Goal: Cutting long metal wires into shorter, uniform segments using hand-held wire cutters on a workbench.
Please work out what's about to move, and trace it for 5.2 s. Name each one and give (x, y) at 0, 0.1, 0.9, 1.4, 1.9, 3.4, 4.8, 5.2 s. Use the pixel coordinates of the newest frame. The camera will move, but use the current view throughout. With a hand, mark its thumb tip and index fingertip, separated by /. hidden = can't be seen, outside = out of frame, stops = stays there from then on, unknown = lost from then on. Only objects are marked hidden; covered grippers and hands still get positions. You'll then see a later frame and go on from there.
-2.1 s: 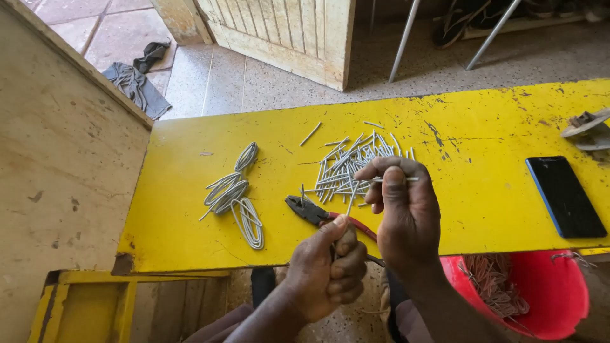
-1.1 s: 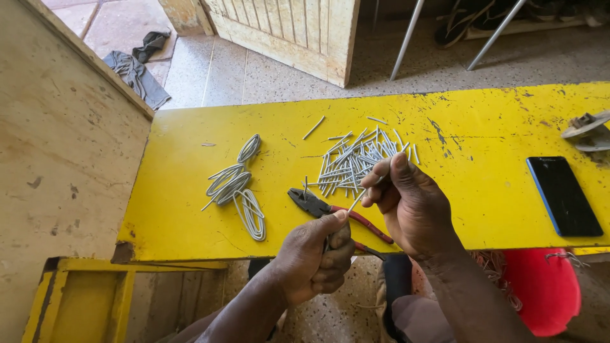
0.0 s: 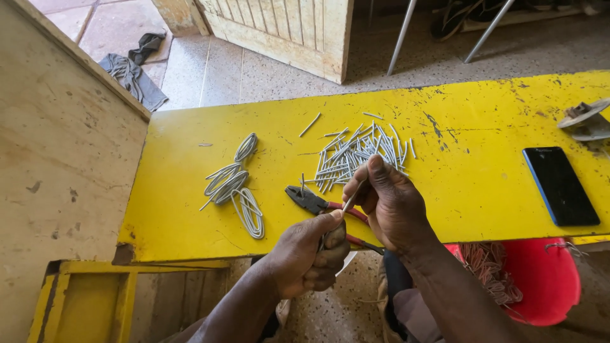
red-handled cutting pliers: (329, 211) (329, 211) (329, 210) (338, 222) (350, 205) (325, 205) stops
long bent gray wire: (344, 208) (344, 206) (291, 168) (298, 170) (303, 171) (288, 188) (294, 182) (295, 177)
left hand: (339, 212)/(329, 242) (339, 210)/(327, 241) (305, 170)/(306, 182) (323, 173)/(313, 168) (297, 174)/(305, 172) (294, 186)/(301, 177) (294, 183)/(305, 174) (295, 177)/(303, 170)
right hand: (375, 160)/(356, 179) (375, 159)/(355, 177) (334, 226)/(341, 216) (342, 237)/(352, 247) (347, 216)/(342, 222) (323, 223)/(326, 234) (315, 215)/(316, 229) (313, 211)/(312, 230)

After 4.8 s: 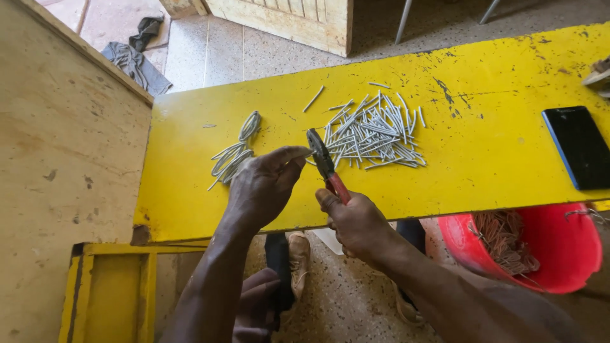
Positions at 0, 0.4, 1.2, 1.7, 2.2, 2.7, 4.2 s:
long bent gray wire: (297, 158) (298, 153) (296, 155) (292, 156) (295, 152) (300, 153) (278, 147)
left hand: (298, 159)/(308, 150) (298, 153)/(306, 145) (295, 176)/(294, 154) (301, 158)/(303, 149) (301, 152)/(300, 151) (300, 147)/(300, 151) (291, 146)/(295, 155)
right hand: (321, 191)/(323, 205) (319, 186)/(319, 206) (327, 198)/(322, 190) (329, 196)/(324, 196) (334, 196)/(334, 202) (329, 203)/(330, 207) (334, 200)/(328, 198)

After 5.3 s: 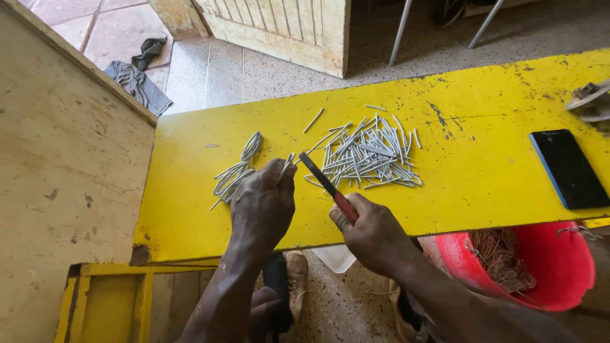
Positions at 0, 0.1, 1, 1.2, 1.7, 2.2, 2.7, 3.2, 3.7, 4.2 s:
red-handled cutting pliers: (335, 193) (334, 194) (340, 193) (345, 194) (339, 196) (337, 192) (333, 192) (325, 210) (346, 204) (346, 204)
long bent gray wire: (288, 166) (290, 166) (296, 172) (299, 177) (298, 175) (298, 174) (282, 156) (285, 174) (320, 182) (332, 190)
left hand: (286, 168)/(291, 172) (287, 172)/(293, 175) (310, 170)/(292, 197) (309, 178)/(310, 196) (308, 178)/(309, 193) (313, 173)/(297, 195) (294, 156)/(314, 162) (277, 155)/(310, 162) (327, 178)/(326, 174) (319, 159)/(327, 178)
right hand: (333, 210)/(339, 214) (336, 210)/(343, 213) (332, 220)/(338, 229) (340, 220)/(335, 218) (330, 216)/(332, 217) (321, 210)/(335, 231) (322, 214)/(327, 215) (328, 244)/(324, 200) (330, 180)/(329, 176) (350, 175)/(350, 171)

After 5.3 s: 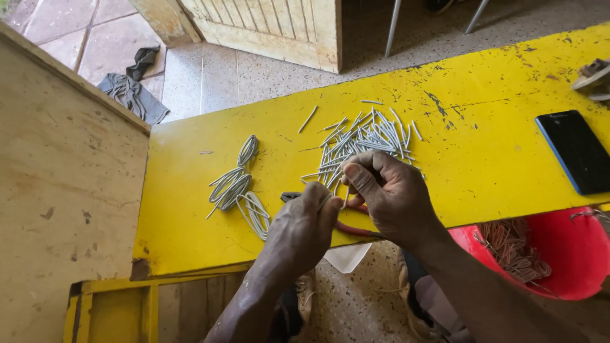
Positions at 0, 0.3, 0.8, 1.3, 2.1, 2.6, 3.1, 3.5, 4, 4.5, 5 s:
long bent gray wire: (343, 200) (356, 196) (353, 195) (340, 196) (328, 212) (317, 224) (345, 230) (383, 246) (377, 232) (329, 242) (314, 194)
left hand: (339, 201)/(331, 208) (348, 199)/(342, 201) (354, 211)/(344, 226) (337, 209)/(342, 203) (307, 183)/(328, 214) (304, 180)/(313, 216) (315, 190)/(312, 210) (373, 259)/(369, 257) (362, 230)/(360, 228) (273, 179)/(287, 180) (308, 176)/(314, 186)
right hand: (348, 168)/(346, 174) (374, 150)/(369, 165) (358, 160)/(358, 167) (353, 161)/(346, 187) (355, 159)/(345, 187) (336, 172)/(337, 201) (372, 153)/(362, 182) (351, 159)/(344, 183) (353, 159)/(340, 163) (347, 168)/(345, 175) (339, 164)/(347, 185)

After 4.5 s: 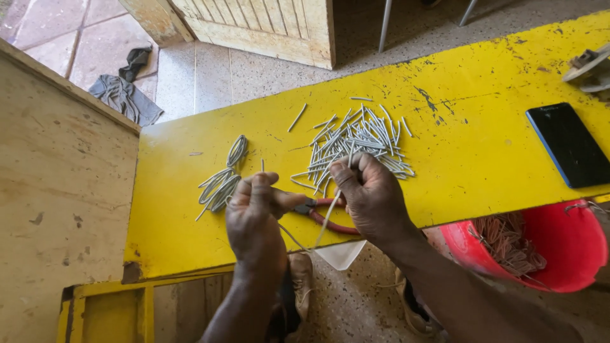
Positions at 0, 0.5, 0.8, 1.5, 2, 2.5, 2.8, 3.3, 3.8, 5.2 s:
red-handled cutting pliers: (320, 210) (320, 210) (320, 210) (320, 210) (316, 208) (318, 210) (328, 190) (321, 198) (316, 191) (330, 191)
long bent gray wire: (317, 240) (302, 192) (283, 221) (291, 175) (307, 174) (293, 167) (282, 167) (282, 161) (292, 169) (307, 167)
left hand: (260, 178)/(275, 179) (294, 174)/(302, 184) (232, 169)/(266, 197) (287, 181)/(284, 214) (303, 185)/(307, 182) (283, 176)/(287, 163) (268, 173)/(271, 175) (271, 166)/(274, 168) (285, 170)/(290, 178) (306, 168)/(306, 167)
right hand: (334, 165)/(334, 172) (326, 162)/(335, 182) (338, 164)/(327, 198) (362, 149)/(351, 177) (319, 219)/(340, 194) (334, 232)/(341, 225) (323, 208)/(338, 221) (326, 215)/(317, 215) (310, 217)/(312, 209) (315, 204)/(327, 219)

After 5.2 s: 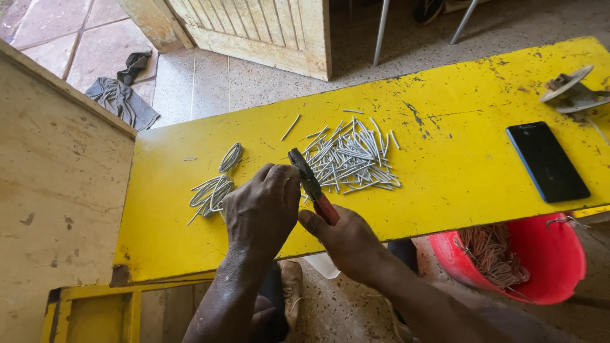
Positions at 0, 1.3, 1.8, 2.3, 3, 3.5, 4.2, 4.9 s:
red-handled cutting pliers: (318, 197) (321, 196) (312, 191) (312, 190) (317, 186) (315, 184) (318, 195) (321, 197)
long bent gray wire: (296, 173) (281, 157) (292, 168) (291, 170) (296, 167) (294, 165) (274, 178) (285, 209)
left hand: (295, 174)/(295, 173) (272, 162)/(271, 156) (284, 167)/(292, 173) (288, 168)/(297, 179) (291, 171)/(301, 165) (284, 169)/(295, 164) (273, 187)/(286, 169) (289, 182)/(295, 167)
right hand: (303, 209)/(316, 225) (315, 210)/(312, 236) (301, 207)/(299, 213) (306, 209)/(305, 202) (306, 210)/(302, 206) (297, 191)/(302, 216) (302, 206)/(303, 225) (311, 207)/(308, 216)

